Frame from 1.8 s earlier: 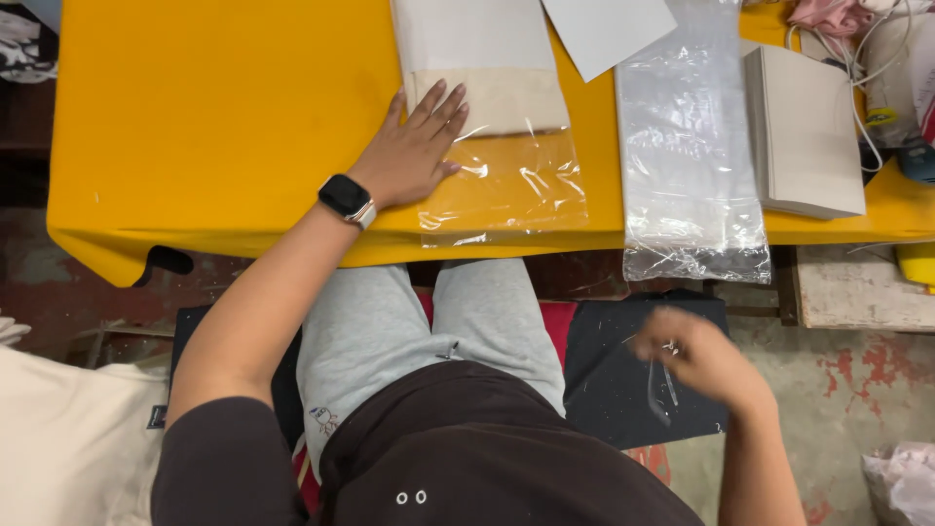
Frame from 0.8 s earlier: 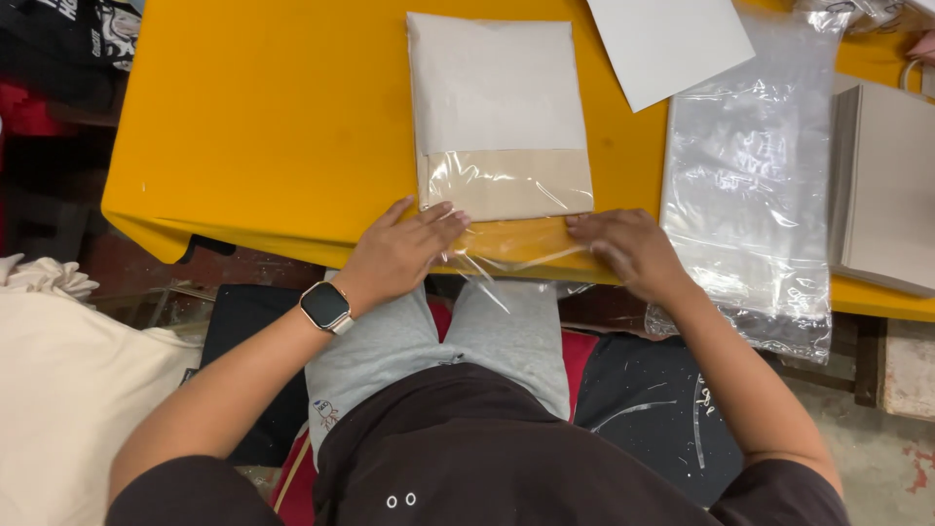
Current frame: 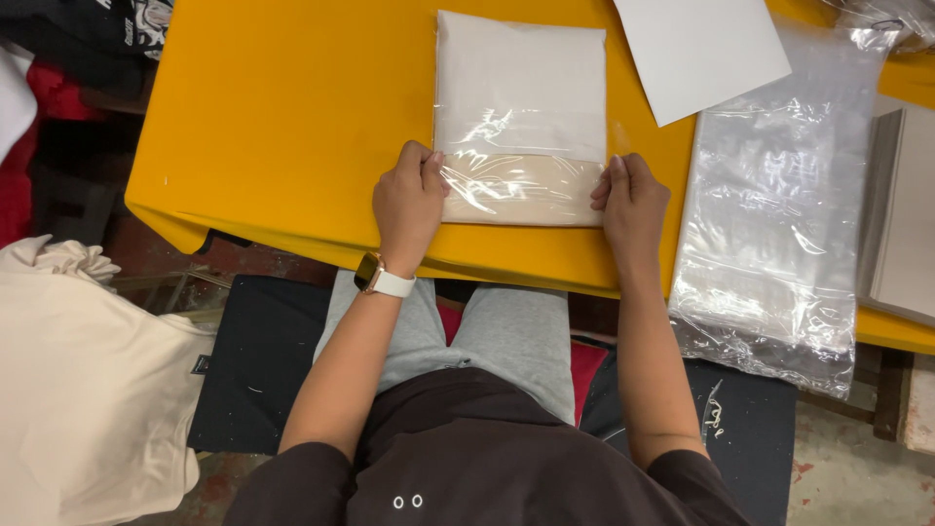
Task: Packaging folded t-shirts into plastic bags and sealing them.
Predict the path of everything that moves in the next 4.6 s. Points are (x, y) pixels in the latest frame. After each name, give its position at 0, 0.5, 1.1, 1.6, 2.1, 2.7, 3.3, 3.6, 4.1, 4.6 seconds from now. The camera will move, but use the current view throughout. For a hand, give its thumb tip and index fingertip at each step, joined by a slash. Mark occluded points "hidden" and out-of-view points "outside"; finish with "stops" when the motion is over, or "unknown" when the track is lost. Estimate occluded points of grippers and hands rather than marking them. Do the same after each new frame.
cream t-shirt in clear plastic bag: (522, 123) (519, 126) (494, 170) (493, 172) (492, 172) (487, 166) (482, 165) (477, 169) (484, 164) (476, 161)
left hand: (430, 154)/(435, 168) (486, 134)/(471, 89) (504, 217)/(505, 120) (504, 218)/(506, 119) (485, 100)/(468, 50) (479, 211)/(457, 150) (474, 214)/(450, 151) (454, 208)/(433, 150) (448, 220)/(441, 169) (479, 140)/(466, 84)
right hand: (622, 160)/(604, 182) (606, 159)/(594, 180) (572, 142)/(571, 114) (508, 135)/(505, 87) (531, 113)/(543, 65) (576, 198)/(578, 202) (597, 191)/(605, 186) (545, 215)/(565, 176) (561, 178)/(575, 179) (490, 129)/(491, 84)

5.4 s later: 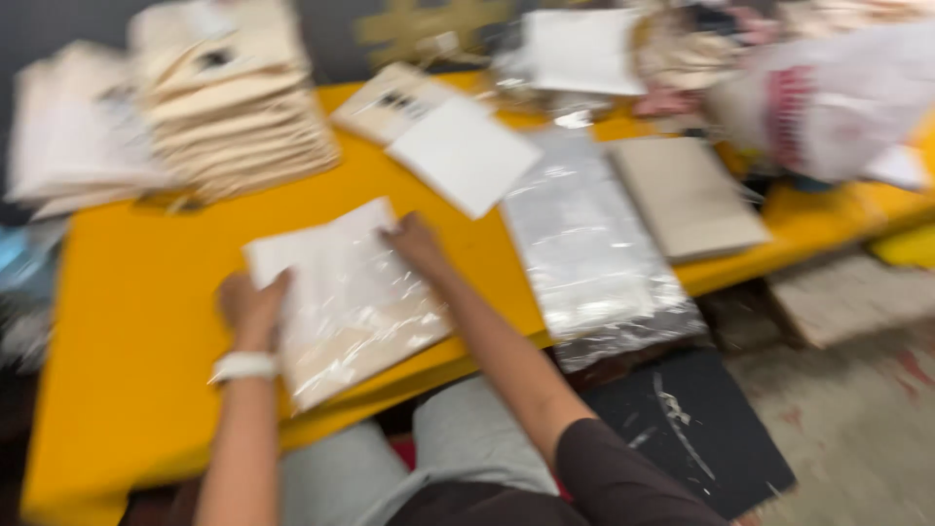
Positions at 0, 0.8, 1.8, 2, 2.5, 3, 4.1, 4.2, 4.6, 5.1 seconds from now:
cream t-shirt in clear plastic bag: (348, 300) (357, 280) (387, 283) (420, 223) (400, 96) stops
flat white sheet: (465, 155) (465, 155) (465, 155) (465, 155) (465, 155) (491, 133) stops
left hand: (289, 271)/(261, 273) (276, 294)/(257, 263) (344, 300)/(319, 274) (338, 310)/(330, 280) (351, 309)/(346, 282) (348, 322)/(339, 290) (352, 314)/(330, 277) (348, 312)/(326, 275) (338, 311)/(317, 277) (345, 315)/(337, 288)
right hand: (382, 229)/(396, 229) (428, 236)/(415, 214) (427, 284)/(441, 261) (463, 207)/(471, 173) (455, 146)/(468, 117) (462, 178)/(457, 168) (378, 236)/(376, 211) (376, 238)/(375, 213) (375, 244)/(376, 215) (371, 251)/(377, 223)

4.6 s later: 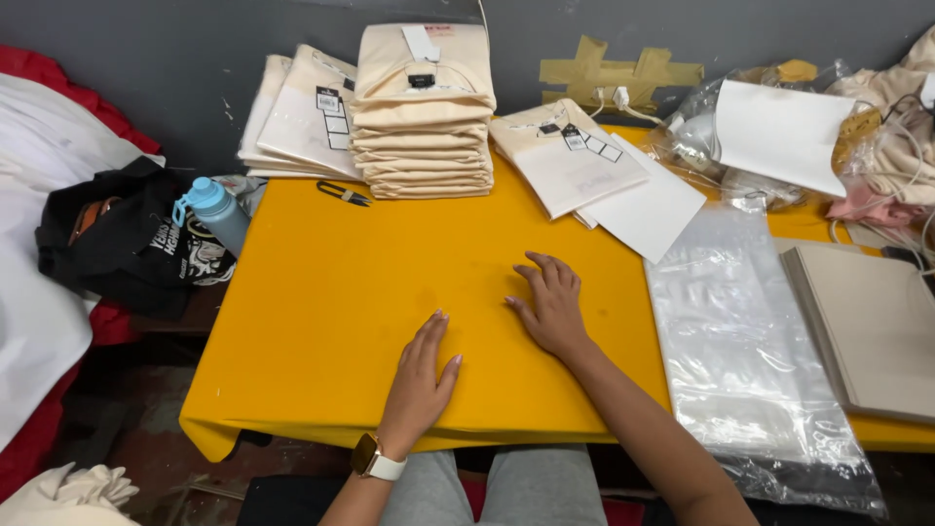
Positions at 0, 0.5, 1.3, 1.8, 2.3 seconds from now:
folded cream FUBU t-shirt with tag: (424, 64) (424, 64) (434, 71) (428, 80) (455, 152)
left hand: (459, 357)/(448, 316) (463, 363)/(462, 332) (417, 143)/(414, 101) (423, 120)/(422, 101) (494, 185)/(489, 181)
right hand: (507, 297)/(516, 267) (501, 301)/(513, 274) (470, 119)/(471, 96) (456, 152)/(456, 146) (498, 171)/(482, 174)

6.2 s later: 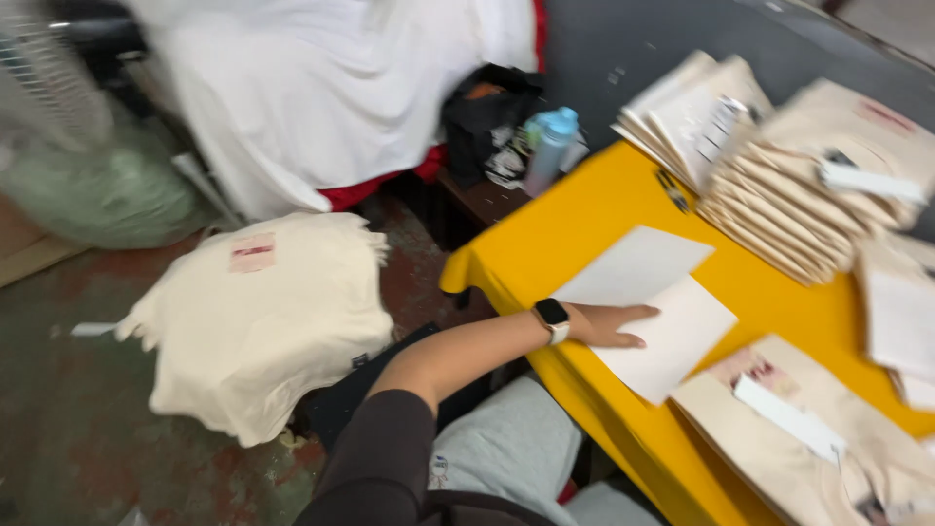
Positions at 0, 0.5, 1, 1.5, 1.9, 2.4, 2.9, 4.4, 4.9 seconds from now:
folded cream FUBU t-shirt with tag: (811, 446) (765, 486) (758, 433) (730, 418) (727, 418) (713, 417) (736, 424) (701, 393) (700, 398)
white folded wrapping paper: (650, 310) (654, 327) (645, 330) (639, 318) (634, 318) (623, 314) (706, 383) (675, 391) (670, 403)
left hand: (643, 341)/(656, 311) (670, 317)/(693, 305) (643, 357)/(660, 327) (639, 345)/(663, 327) (636, 332)/(661, 309) (583, 303)/(575, 279) (723, 465)/(722, 474) (716, 354)/(723, 325) (727, 366)/(730, 339)
right hand: (902, 429)/(894, 421) outside (813, 490)/(834, 479) (778, 473)/(800, 466) (794, 467)/(823, 478) (752, 425)/(764, 409) (800, 441)/(805, 446) (656, 421)/(723, 357) (663, 430)/(732, 356)

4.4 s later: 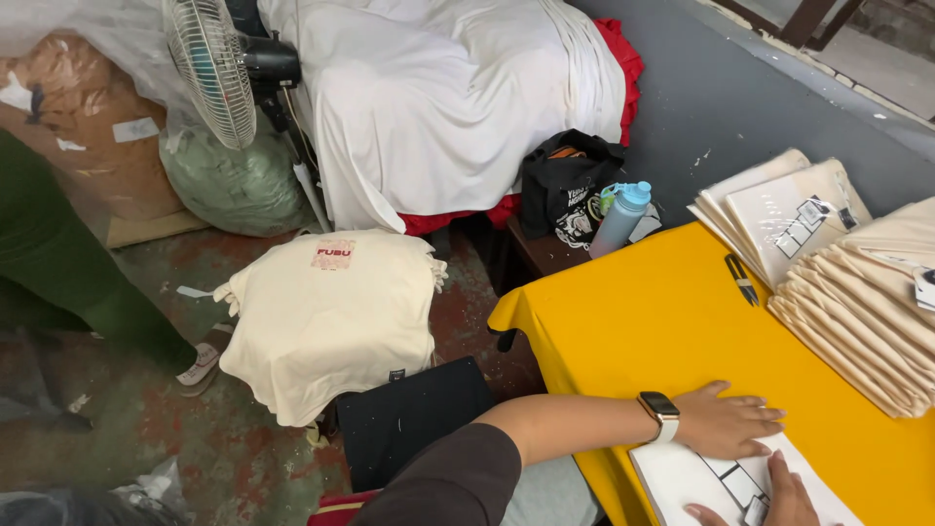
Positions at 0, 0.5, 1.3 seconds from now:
left hand: (769, 451)/(784, 426) (781, 469)/(791, 445) (754, 474)/(758, 427)
right hand: (688, 504)/(776, 454) (696, 519)/(790, 461) (700, 522)/(800, 465)

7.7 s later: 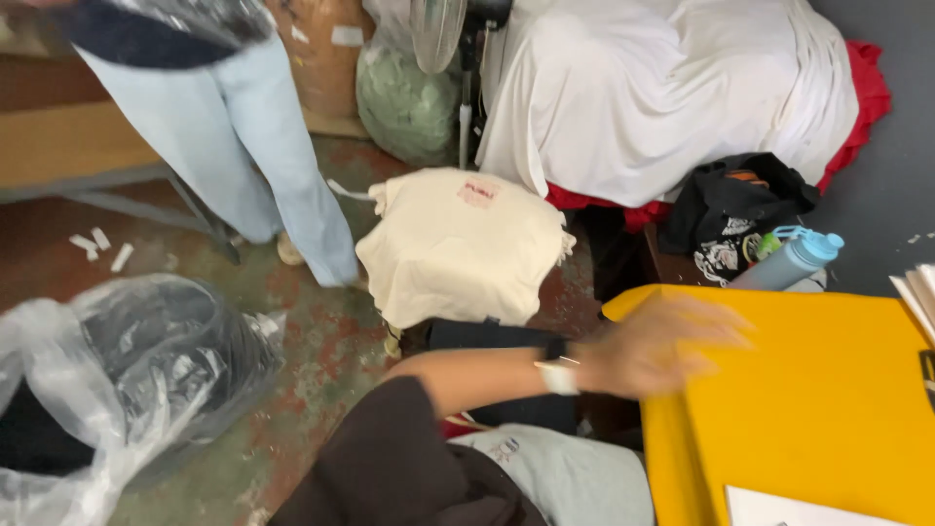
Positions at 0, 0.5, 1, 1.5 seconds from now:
white folded wrapping paper: (796, 511) (796, 511) outside outside
clear packet of black tag fasteners: hidden (279, 118) (581, 228) (831, 333)
left hand: (697, 372)/(724, 351) (329, 138)/(263, 72) (615, 201)/(610, 223) (839, 358)/(859, 308)

